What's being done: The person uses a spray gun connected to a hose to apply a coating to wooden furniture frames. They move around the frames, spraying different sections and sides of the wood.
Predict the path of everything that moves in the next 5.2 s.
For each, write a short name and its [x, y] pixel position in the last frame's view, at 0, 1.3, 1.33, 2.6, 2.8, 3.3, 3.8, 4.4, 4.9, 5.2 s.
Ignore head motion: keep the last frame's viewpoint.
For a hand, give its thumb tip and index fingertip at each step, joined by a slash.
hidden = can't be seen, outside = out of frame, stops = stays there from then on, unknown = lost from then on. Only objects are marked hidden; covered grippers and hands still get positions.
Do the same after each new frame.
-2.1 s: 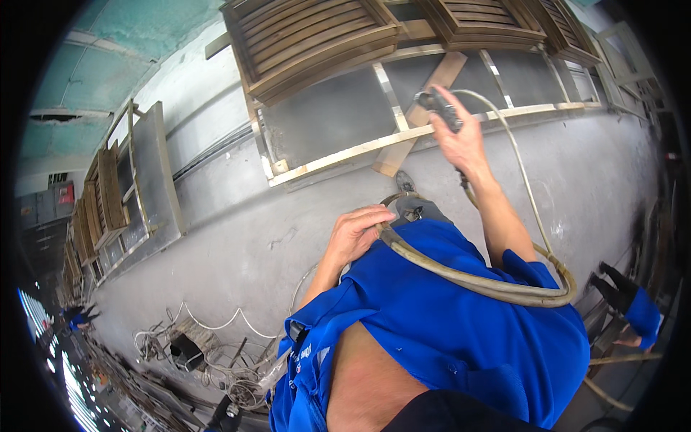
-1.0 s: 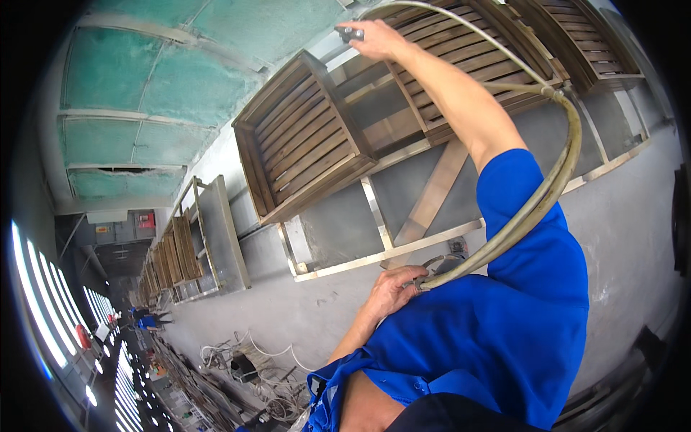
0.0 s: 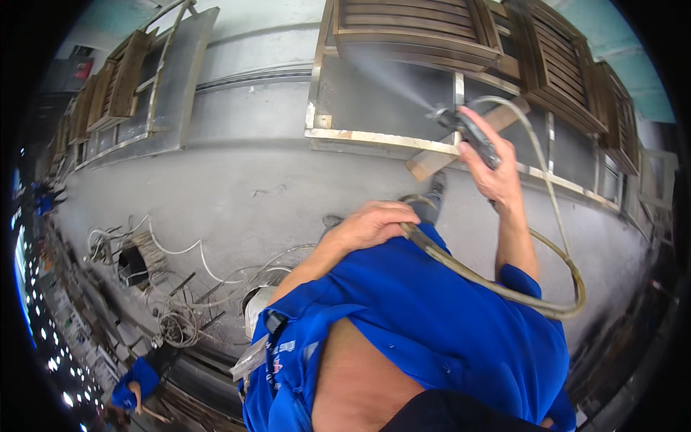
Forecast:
dark metal spray gun: [469, 132] outside [221, 10] [132, 45] [135, 74] [140, 25] [95, 87] [97, 77] [102, 58] [100, 66]
yellowish double hose: [513, 297] [91, 176] [88, 172] [154, 73] [156, 70] [139, 78] [122, 83] [123, 73] [125, 77] [111, 115]
left hand: [404, 233]/[417, 220] [152, 164]/[151, 150] [148, 164]/[146, 151] [130, 122]/[131, 114] [131, 116]/[132, 109] [114, 124]/[116, 118] [105, 150]/[106, 143] [108, 142]/[109, 136] [108, 144]/[109, 138] [103, 162]/[106, 155]
right hand: [468, 151]/[468, 117] [233, 3]/outside [222, 15]/[219, 7] [132, 50]/[125, 45] [137, 74]/[130, 70] [137, 33]/[138, 23] [95, 90]/[91, 86] [97, 82]/[94, 78] [101, 62]/[99, 54] [98, 71]/[100, 61]

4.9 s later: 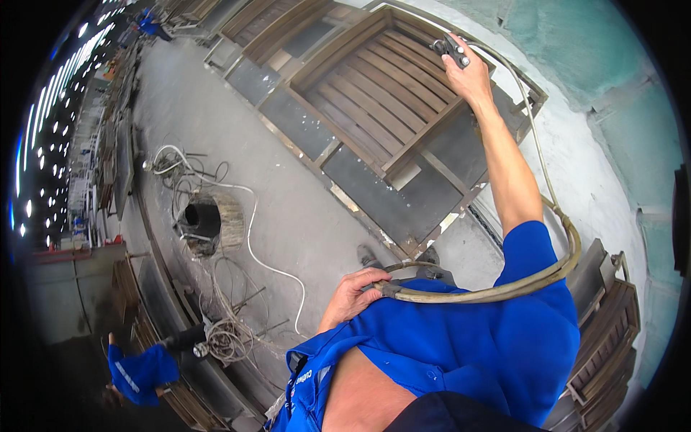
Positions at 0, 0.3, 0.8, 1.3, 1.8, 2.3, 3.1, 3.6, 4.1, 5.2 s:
dark metal spray gun: [451, 51] [426, 49] [433, 70] [393, 44] [360, 48] [320, 75] [303, 90] hidden hidden hidden
yellowish double hose: [513, 288] [447, 303] [308, 291] [281, 243] [210, 216] [173, 212] [146, 206] [146, 199] [115, 205] [87, 194]
left hand: [385, 296]/[388, 278] [338, 281]/[346, 266] [246, 233]/[255, 219] [234, 197]/[244, 186] [224, 156]/[232, 148] [219, 147]/[226, 143] [213, 147]/[218, 144] [197, 129]/[201, 126] [155, 138]/[160, 141] unknown
right hand: [444, 57]/[450, 34] [417, 53]/[430, 37] [420, 71]/[443, 57] [381, 47]/[399, 33] [345, 53]/[373, 41] [307, 75]/[337, 65] [294, 89]/[326, 76] unknown

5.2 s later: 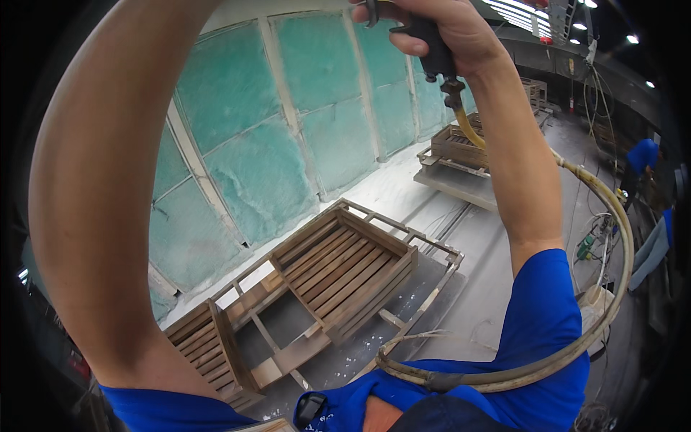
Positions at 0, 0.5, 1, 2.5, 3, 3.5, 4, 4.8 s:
dark metal spray gun: [423, 30] [412, 41] [427, 35] [360, 232] [337, 231] [313, 233] [327, 212] [298, 199]
yellowish double hose: [561, 359] [567, 363] [572, 360] outside outside [513, 419] [512, 405] [537, 298]
right hand: outside outside outside [347, 230]/[356, 231] [325, 236]/[340, 238] [317, 236]/[306, 236] [329, 217]/[320, 216] [294, 207]/[299, 208]

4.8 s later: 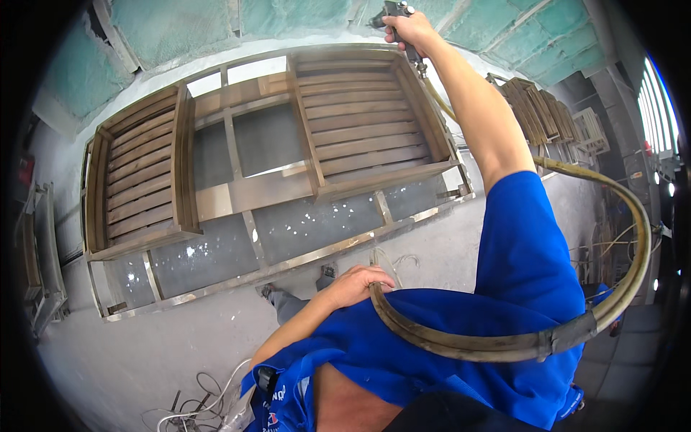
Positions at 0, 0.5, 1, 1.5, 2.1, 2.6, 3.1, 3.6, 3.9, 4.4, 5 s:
dark metal spray gun: [397, 16] [491, 79] [527, 152] [268, 92] hidden hidden hidden hidden [175, 40] [214, 112] [203, 95]
yellowish double hose: [540, 343] [519, 419] outside outside outside outside outside outside outside hidden hidden
left hand: [387, 292]/[392, 284] [382, 317]/[387, 310] [337, 360]/[347, 360] [325, 342]/[329, 335] [283, 324]/[286, 319] [234, 329]/[242, 327] [236, 338]/[246, 339] [245, 351]/[250, 349] [246, 355]/[248, 353] [246, 352]/[247, 349] [233, 358]/[237, 355]
right hand: [385, 20]/[388, 26] [493, 91]/[480, 78] [511, 158]/[504, 147] [275, 102]/[244, 91] unknown

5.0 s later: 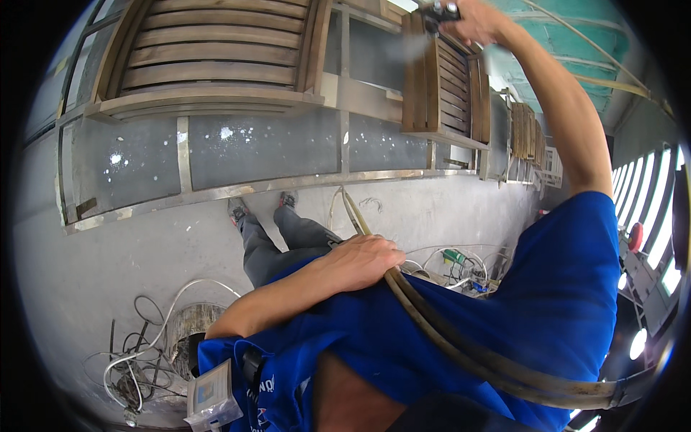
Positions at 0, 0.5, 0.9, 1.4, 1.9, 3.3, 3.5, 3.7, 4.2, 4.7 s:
dark metal spray gun: [438, 14] [514, 59] [445, 19] [453, 104] [479, 81] outside outside outside outside outside
yellowish double hose: [534, 386] [521, 318] [502, 241] [510, 235] [515, 242] [457, 234] [448, 248] [427, 276] [290, 370] outside
left hand: [392, 267]/[390, 264] [378, 252]/[386, 246] [404, 245]/[399, 239] [431, 240]/[424, 233] [426, 240]/[419, 233] [284, 274]/[275, 266] [261, 269]/[253, 260] [227, 262]/[223, 253] [107, 282]/[107, 274] [95, 280]/[95, 271]
right hand: [447, 30]/[429, 15] [500, 61]/[503, 40] [438, 24]/[441, 10] [450, 110]/[444, 87] [477, 91]/[472, 64] outside outside outside outside outside

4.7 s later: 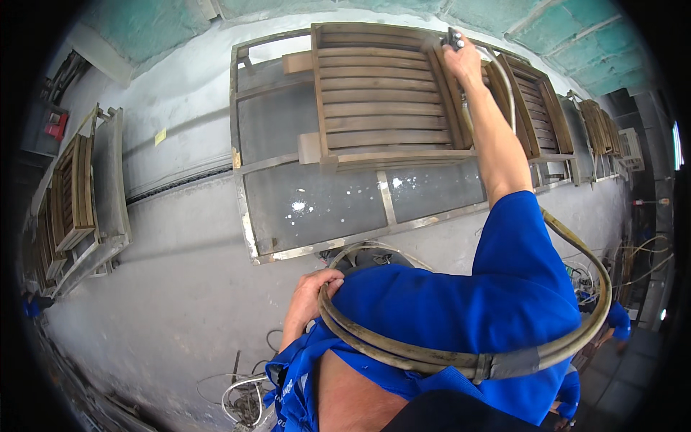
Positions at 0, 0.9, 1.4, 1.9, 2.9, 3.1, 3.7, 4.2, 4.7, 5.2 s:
dark metal spray gun: [455, 40] [428, 56] outside hidden [432, 56] [481, 75] [488, 121] [509, 126] [541, 72] hidden
yellowish double hose: [491, 365] [512, 322] [509, 298] [500, 317] [487, 367] [477, 414] [479, 421] outside [484, 386] [474, 378]
left hand: [341, 284]/[340, 277] [371, 287]/[369, 278] [363, 277]/[361, 268] [346, 271]/[358, 253] [332, 297]/[335, 292] [334, 292]/[337, 288] [344, 286]/[348, 283] [339, 291]/[347, 286] [332, 289]/[340, 281] [248, 219]/[266, 161]
right hand: [441, 45]/[448, 28] [418, 62]/[421, 42] outside unknown

